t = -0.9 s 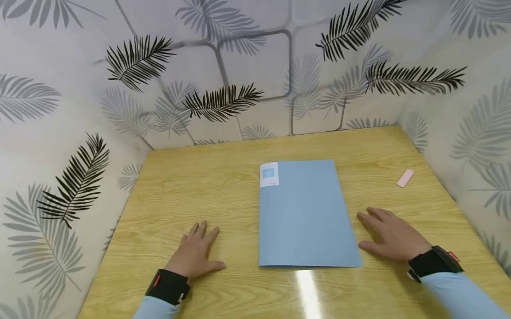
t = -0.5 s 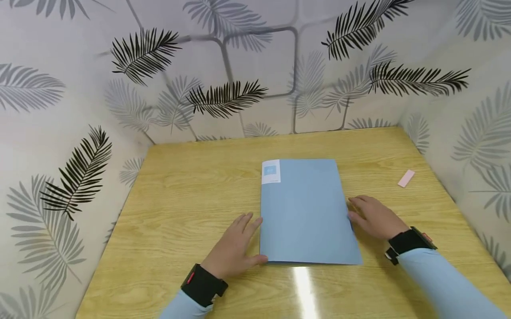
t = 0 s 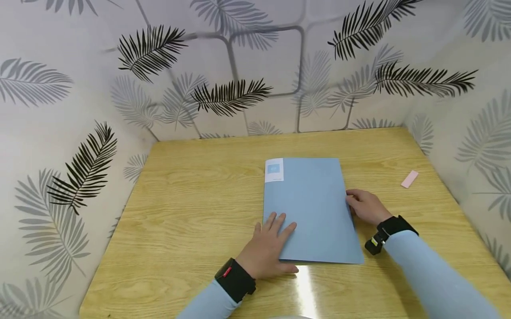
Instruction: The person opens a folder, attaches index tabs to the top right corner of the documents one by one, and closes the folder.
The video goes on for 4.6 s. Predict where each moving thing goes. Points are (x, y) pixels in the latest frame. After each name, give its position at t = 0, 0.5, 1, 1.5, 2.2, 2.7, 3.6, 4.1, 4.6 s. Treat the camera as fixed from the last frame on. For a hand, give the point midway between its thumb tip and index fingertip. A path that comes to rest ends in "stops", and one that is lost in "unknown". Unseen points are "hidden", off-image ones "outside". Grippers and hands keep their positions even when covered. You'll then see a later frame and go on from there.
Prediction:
light blue folder: (309, 210) (309, 207) (301, 200) (283, 190) (242, 190) (230, 192) (228, 201) (229, 203) (232, 206)
left hand: (294, 238) (288, 237) (270, 227) (272, 220) (256, 220) (241, 220) (219, 215) (279, 214) (280, 214)
right hand: (340, 191) (342, 192) (322, 197) (294, 199) (313, 181) (312, 188) (312, 188) (305, 187) (289, 195)

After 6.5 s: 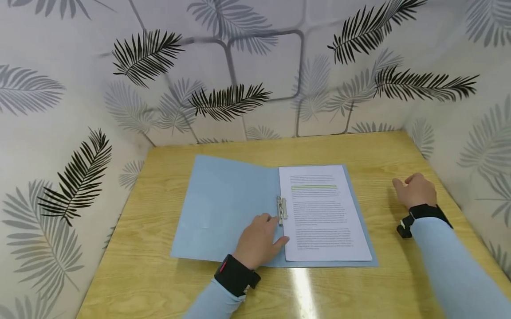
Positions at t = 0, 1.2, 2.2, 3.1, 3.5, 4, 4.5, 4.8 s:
pink index tab pad: hidden (389, 182) (286, 219) (284, 220) (288, 217) stops
single pink index tab: hidden hidden hidden hidden hidden (282, 210) (271, 214) (270, 214)
left hand: (283, 223) (283, 220) (280, 210) (286, 214) (284, 213) (282, 212) (275, 210) (273, 209)
right hand: (390, 180) (381, 185) (291, 212) stops

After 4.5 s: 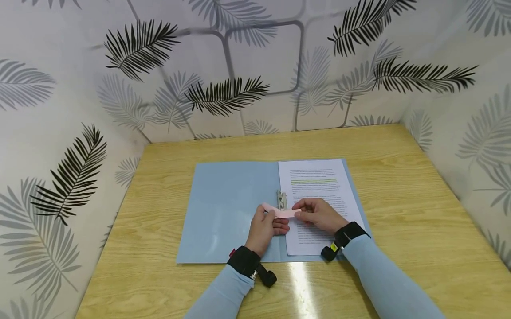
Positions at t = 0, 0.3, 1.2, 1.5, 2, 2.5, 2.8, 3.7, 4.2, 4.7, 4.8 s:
pink index tab pad: (290, 214) (290, 213) (295, 210) (297, 208) (299, 207) (298, 207) (340, 195) (410, 188) (413, 188) stops
right hand: (292, 208) (292, 207) (300, 202) (302, 201) (303, 199) (303, 196) (340, 181) (411, 181) (389, 184) (377, 177) (366, 179)

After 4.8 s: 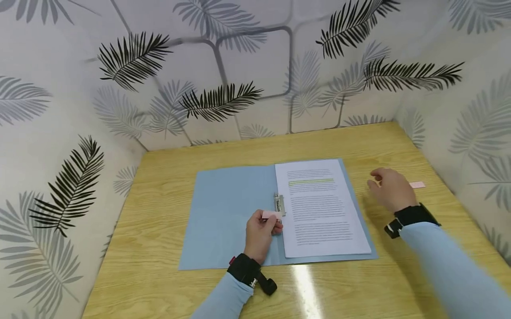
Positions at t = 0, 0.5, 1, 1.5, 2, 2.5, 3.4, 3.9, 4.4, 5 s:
single pink index tab: (271, 214) (275, 221) (288, 220) (287, 225) (289, 224) (294, 219) (294, 206) (294, 199) (331, 170) (330, 172)
left hand: (275, 211) (280, 214) (284, 217) (286, 220) (280, 221) (286, 217) (294, 203) (293, 198) (303, 223) (306, 236)
right hand: (361, 177) (295, 203) (284, 214) (288, 218) (287, 218) (291, 213) (296, 201) (299, 193) (325, 166) (323, 168)

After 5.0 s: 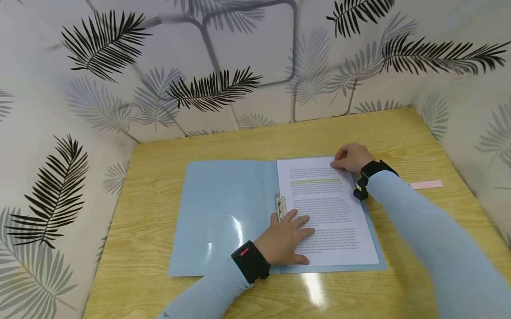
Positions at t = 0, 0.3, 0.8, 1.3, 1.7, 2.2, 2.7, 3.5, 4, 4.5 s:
right hand: (329, 163) (329, 163) (329, 163) (330, 163) (330, 163) (330, 163) (330, 163) (331, 164) (341, 161) (334, 157)

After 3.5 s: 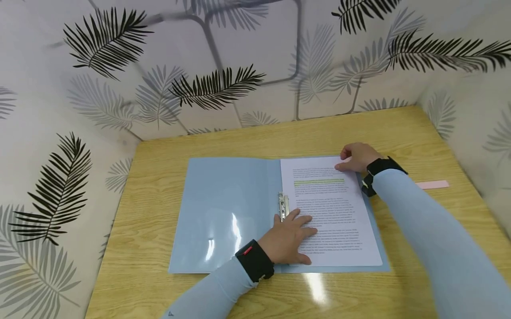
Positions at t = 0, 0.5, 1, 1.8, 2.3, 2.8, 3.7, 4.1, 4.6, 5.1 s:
right hand: (334, 163) (345, 160) (338, 156) (337, 159) (342, 159) (337, 157) (344, 158) (338, 160) stops

